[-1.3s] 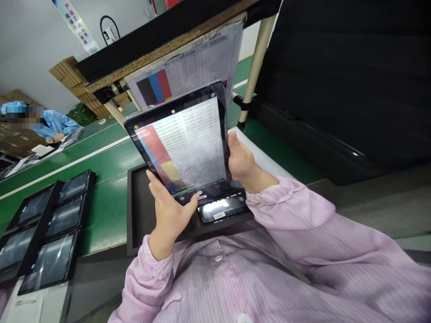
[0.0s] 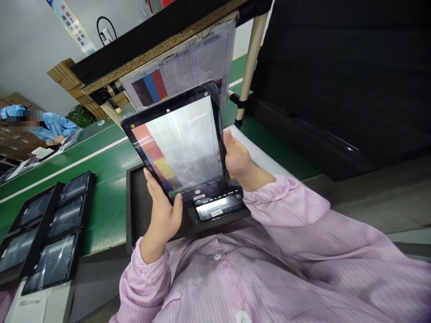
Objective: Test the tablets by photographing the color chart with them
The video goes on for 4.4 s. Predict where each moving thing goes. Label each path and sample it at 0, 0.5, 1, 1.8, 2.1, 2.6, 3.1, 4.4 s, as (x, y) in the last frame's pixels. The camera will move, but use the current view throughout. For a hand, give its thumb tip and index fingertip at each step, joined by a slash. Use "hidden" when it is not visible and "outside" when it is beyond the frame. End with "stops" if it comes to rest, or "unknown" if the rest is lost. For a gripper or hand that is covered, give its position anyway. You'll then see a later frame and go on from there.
black tablet with white label: (180, 144) (180, 145) (180, 146) (180, 144) (181, 141) (184, 132) (186, 145) (154, 197)
left hand: (179, 195)/(145, 170) (189, 197)/(145, 170) (197, 194)/(144, 173) (198, 192)/(145, 173) (200, 190)/(145, 166) (199, 186)/(149, 160) (161, 182)/(142, 162) (134, 193)/(138, 188)
right hand: (227, 127)/(212, 154) (227, 127)/(207, 151) (228, 128)/(204, 150) (230, 127)/(205, 146) (226, 121)/(204, 140) (229, 114)/(199, 131) (230, 119)/(198, 121) (226, 175)/(235, 175)

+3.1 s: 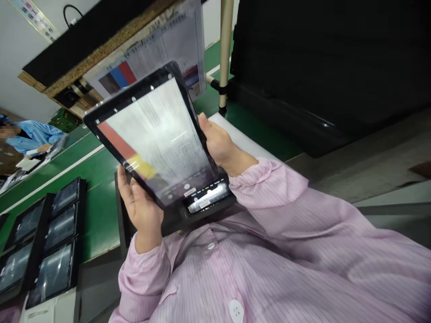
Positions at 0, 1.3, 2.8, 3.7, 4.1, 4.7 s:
black tablet with white label: (156, 142) (148, 196) (151, 193) stops
black tablet with white label: (208, 196) (208, 196) (159, 129) (155, 129) (154, 129) (171, 167)
left hand: (140, 182)/(120, 164) (121, 195)/(126, 189) (172, 177)/(126, 164) (180, 177)/(126, 168) (170, 177)/(125, 166) (136, 183)/(132, 169)
right hand: (198, 109)/(171, 115) (211, 165)/(221, 164) (194, 113)/(172, 125) (195, 117)/(176, 128) (194, 117)/(174, 128) (190, 127)/(184, 99)

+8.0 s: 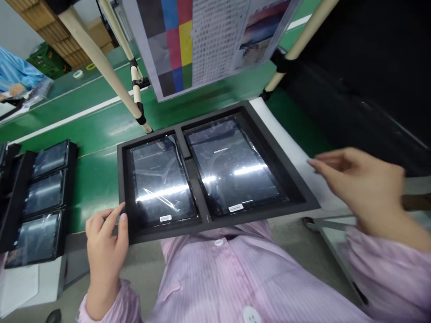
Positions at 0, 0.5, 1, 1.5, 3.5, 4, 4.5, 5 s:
black tablet with white label: (160, 181) (160, 181) (136, 176) (155, 180) hidden hidden hidden hidden
black tablet with white label: (229, 165) (231, 164) (251, 156) (225, 162) hidden hidden hidden hidden
left hand: (123, 215)/(123, 204) (128, 218)/(122, 202) (57, 215)/(64, 185) (121, 220)/(126, 213) unknown
right hand: (304, 163)/(319, 163) (299, 175)/(281, 156) (359, 132)/(343, 136) (292, 161)/(273, 169) unknown

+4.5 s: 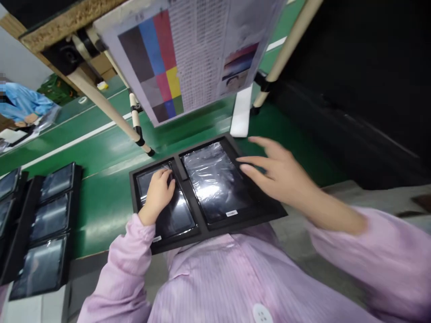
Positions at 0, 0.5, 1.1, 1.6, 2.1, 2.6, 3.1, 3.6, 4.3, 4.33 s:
left hand: (173, 179)/(174, 171) (174, 170)/(166, 165) stops

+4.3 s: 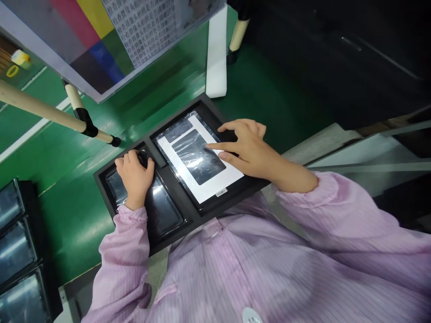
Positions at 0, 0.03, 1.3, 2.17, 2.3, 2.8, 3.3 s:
left hand: (149, 159)/(140, 154) (149, 159)/(140, 154) (149, 159)/(140, 154) (148, 159)/(138, 153) (148, 159)/(138, 153) (149, 159)/(139, 154) (181, 126)/(193, 117)
right hand: (216, 153)/(207, 149) (215, 154)/(207, 150) (214, 166)/(209, 160) (216, 165)/(209, 164) (216, 168)/(206, 162) (218, 155)/(211, 140) (200, 132)/(202, 121)

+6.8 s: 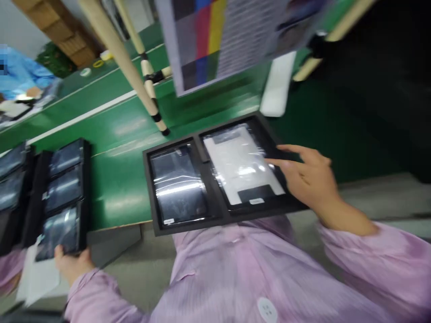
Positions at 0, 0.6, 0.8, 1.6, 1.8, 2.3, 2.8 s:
row of three black tablets: hidden (74, 203) (73, 207) (91, 195) (141, 179) (159, 178) (112, 201)

